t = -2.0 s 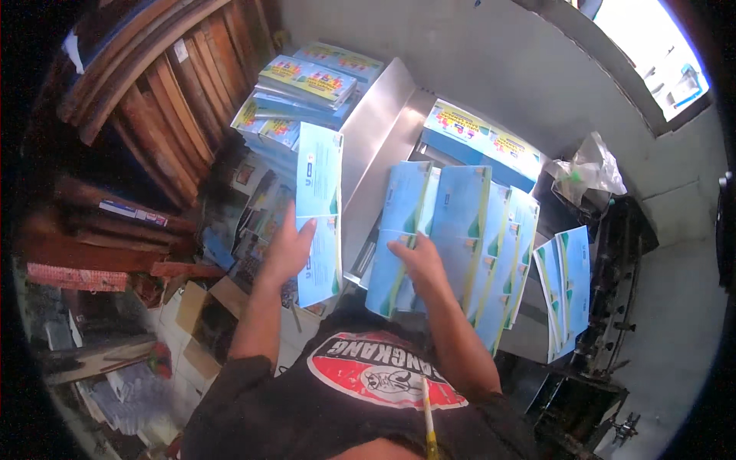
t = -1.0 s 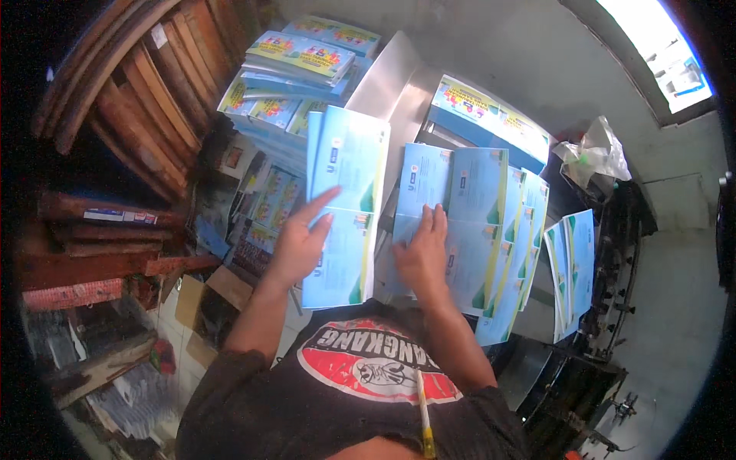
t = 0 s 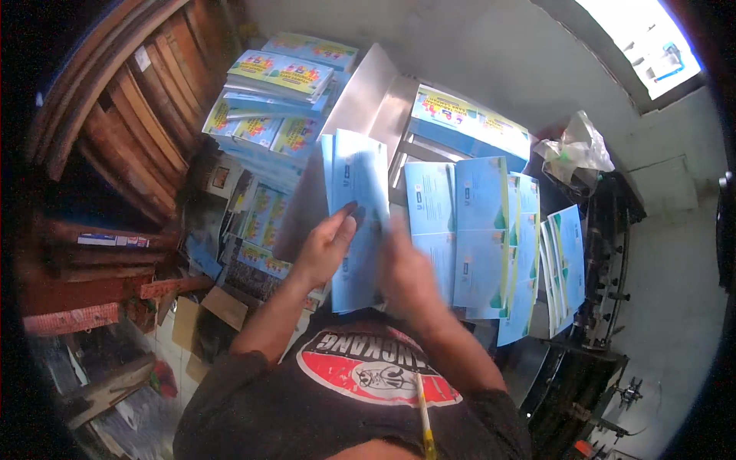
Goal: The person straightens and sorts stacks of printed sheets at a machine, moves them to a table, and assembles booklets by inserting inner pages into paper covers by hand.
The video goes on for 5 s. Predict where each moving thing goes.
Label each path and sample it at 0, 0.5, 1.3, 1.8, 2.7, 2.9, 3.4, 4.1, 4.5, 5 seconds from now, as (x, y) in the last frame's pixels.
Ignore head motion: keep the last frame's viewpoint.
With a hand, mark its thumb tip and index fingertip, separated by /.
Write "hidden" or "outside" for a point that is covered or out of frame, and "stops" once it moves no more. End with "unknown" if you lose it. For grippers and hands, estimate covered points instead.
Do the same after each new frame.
thick stack of blue booklets: (354, 221) (361, 227) (371, 230) (380, 232) (385, 233) (386, 234) (386, 233) (383, 232) (390, 233) (377, 233)
overlapping batch of blue booklets: (466, 233) (471, 232) (480, 229) (478, 233) (491, 230) stops
left hand: (353, 221)/(356, 214) (359, 215)/(357, 214) (367, 219)/(365, 221) (370, 218)/(377, 218) (376, 221)/(377, 217) (376, 223)/(376, 220) (380, 224)/(381, 225) (376, 222)/(378, 217) (372, 221)/(374, 219) (377, 218)/(374, 208)
right hand: (378, 256)/(393, 224) (414, 250)/(423, 228) (444, 235)/(452, 214) (460, 249)/(493, 227) (468, 253)/(495, 233) (488, 248)/(501, 228) (490, 253)/(510, 243) (465, 242)/(470, 220) (510, 209)/(520, 190) (391, 250)/(412, 228)

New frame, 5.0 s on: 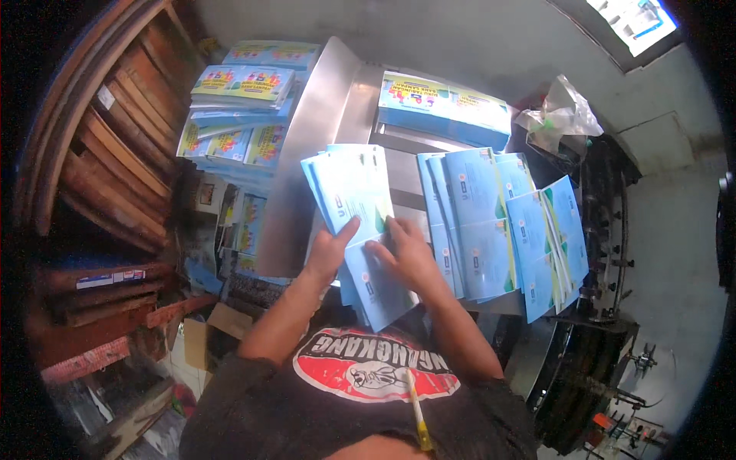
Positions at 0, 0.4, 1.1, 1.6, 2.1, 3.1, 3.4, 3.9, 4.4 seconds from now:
thick stack of blue booklets: (359, 233) (361, 235) (360, 235) (362, 237) (359, 233) (415, 232) stops
overlapping batch of blue booklets: (469, 224) (469, 224) (469, 224) (469, 224) (469, 224) (456, 245) hidden hidden hidden
small bundle of blue booklets: (531, 244) (531, 244) (531, 244) (531, 244) (531, 244) (531, 244) (527, 221) (457, 265) hidden
blue booklet: hidden (475, 214) (484, 203) (449, 208) (371, 233) hidden hidden hidden hidden
left hand: (356, 219)/(353, 208) (355, 224)/(357, 218) (356, 223)/(358, 218) (357, 223)/(360, 220) (364, 228)/(364, 219) (406, 235)/(397, 215) (399, 230)/(393, 212) (400, 225)/(389, 211) (409, 224)/(379, 177)
right hand: (375, 250)/(395, 223) (466, 232)/(493, 214) (483, 242)/(492, 222) (496, 244)/(482, 230) (362, 281)/(375, 242) (406, 261)/(420, 221) (510, 244)/(540, 224) (404, 254)/(431, 222) (432, 257)/(437, 228)

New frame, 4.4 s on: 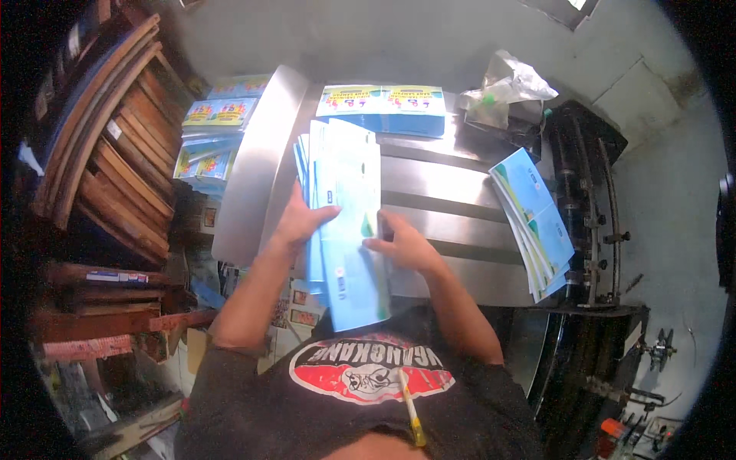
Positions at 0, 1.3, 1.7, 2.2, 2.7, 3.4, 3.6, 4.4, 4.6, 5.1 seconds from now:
thick stack of blue booklets: (345, 221) (401, 255) (393, 239) (405, 237) (400, 258) (409, 237) (409, 241) (412, 243) (416, 243) (409, 250)
blue booklet: hidden hidden hidden hidden hidden hidden hidden (405, 284) (429, 278) (506, 138)
left hand: (337, 211)/(315, 175) (306, 284)/(320, 240) (321, 263)/(306, 231) (346, 275)/(315, 220) (337, 287)/(329, 254) (396, 286)/(416, 206) (399, 283)/(414, 211) (401, 217)/(401, 202) (398, 215)/(402, 204) (392, 269)/(408, 213)
right hand: (367, 243)/(380, 218) (470, 306)/(484, 250) (451, 278)/(478, 246) (457, 286)/(492, 240) (451, 290)/(476, 248) (453, 270)/(477, 237) (465, 289)/(491, 249) (461, 303)/(465, 292) (501, 295)/(505, 279) (613, 205)/(611, 199)

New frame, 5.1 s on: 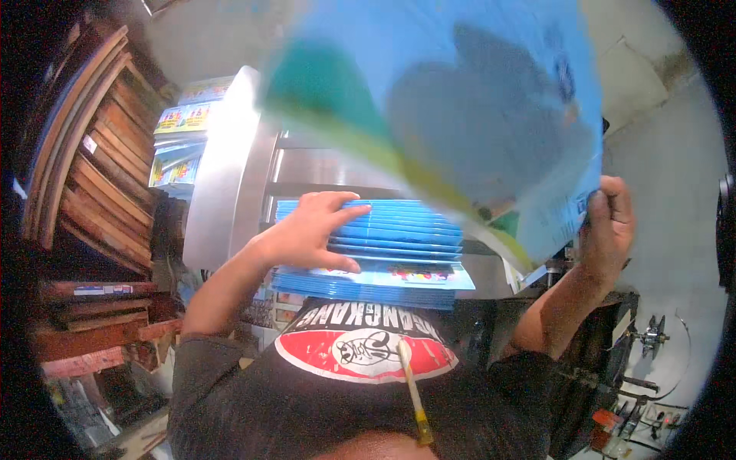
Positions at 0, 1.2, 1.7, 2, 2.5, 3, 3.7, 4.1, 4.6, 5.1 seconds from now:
thick stack of blue booklets: (368, 247) (366, 252) (367, 254) (371, 253) (365, 265) (362, 268) (361, 239) (360, 244) (361, 250) (364, 256)
blue booklet: (460, 121) (382, 216) hidden hidden hidden hidden hidden hidden hidden hidden
left hand: (351, 268)/(364, 208) (357, 228)/(355, 197) (333, 227)/(321, 214) (267, 201)/(308, 206) (253, 234)/(284, 214) (293, 310)/(278, 231) (302, 265)/(283, 239) (286, 267)/(273, 241) (289, 278)/(278, 250) (308, 288)/(293, 257)
right hand: (588, 188)/(586, 180) (525, 194)/(514, 186) (442, 229)/(437, 222) (485, 232)/(447, 209) (477, 260)/(448, 224) (433, 315)/(451, 242) (417, 271)/(452, 222) (432, 271)/(448, 220) (434, 278)/(451, 223) (420, 286)/(442, 241)

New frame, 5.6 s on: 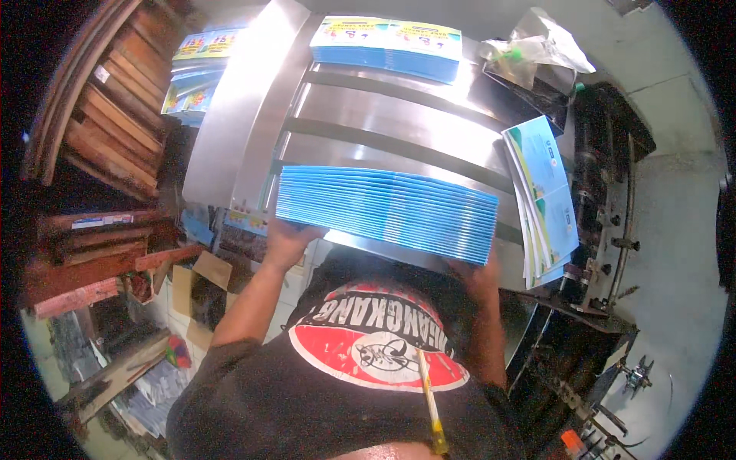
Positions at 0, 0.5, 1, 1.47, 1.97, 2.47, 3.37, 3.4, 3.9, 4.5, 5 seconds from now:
thick stack of blue booklets: (388, 213) (385, 209) (379, 206) (375, 198) (408, 230) (401, 233) (384, 229) (384, 230) (389, 228) (368, 196) (447, 281)
small fanned stack of blue covers: (543, 199) (543, 199) (543, 199) (543, 199) (543, 199) (543, 199) (540, 205) (535, 205) (509, 201) (518, 205) (354, 428)
left hand: (325, 229)/(312, 200) (321, 225)/(308, 200) (314, 219)/(301, 193) (309, 210)/(297, 182) (356, 200)/(329, 175) (372, 214)/(339, 183) (344, 195)/(327, 169) (344, 193)/(327, 167) (347, 195)/(332, 169) (336, 157)/(340, 149) (428, 255)/(427, 203)
right hand: (446, 251)/(466, 226) (444, 250)/(463, 224) (433, 253)/(483, 203) (428, 237)/(486, 194) (465, 262)/(480, 250) (388, 188)/(409, 193) (543, 202)/(559, 200) (539, 211)/(554, 208) (521, 210)/(541, 189) (505, 195)/(516, 188) (341, 432)/(353, 436)

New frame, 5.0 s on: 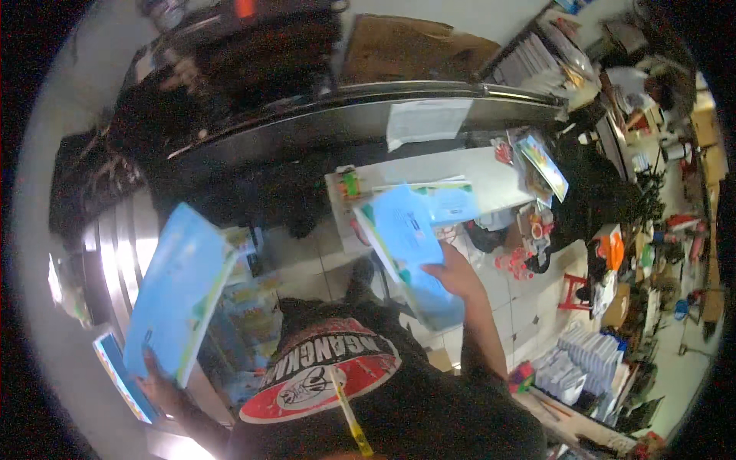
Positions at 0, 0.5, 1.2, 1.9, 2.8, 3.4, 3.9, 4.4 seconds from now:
thick stack of blue booklets: (178, 293) (424, 203) (419, 204) (421, 216) (417, 205) (428, 206) (412, 194) (522, 202)
small fanned stack of blue covers: (412, 253) (463, 334) (449, 318) (508, 187) (476, 165) stops
left hand: (147, 351)/(143, 350) (384, 192)/(367, 184) (384, 189)/(382, 197) (383, 213)/(369, 215) (382, 202)/(368, 205) (381, 208)/(361, 211) (381, 178)/(368, 182) (545, 233)/(543, 189)
right hand: (423, 267)/(429, 244) (465, 335)/(468, 330) (445, 331)/(457, 329) (513, 198)/(521, 188) (454, 206)/(452, 198) (466, 194)/(463, 187) (518, 192)/(521, 190) (515, 191)/(512, 187)

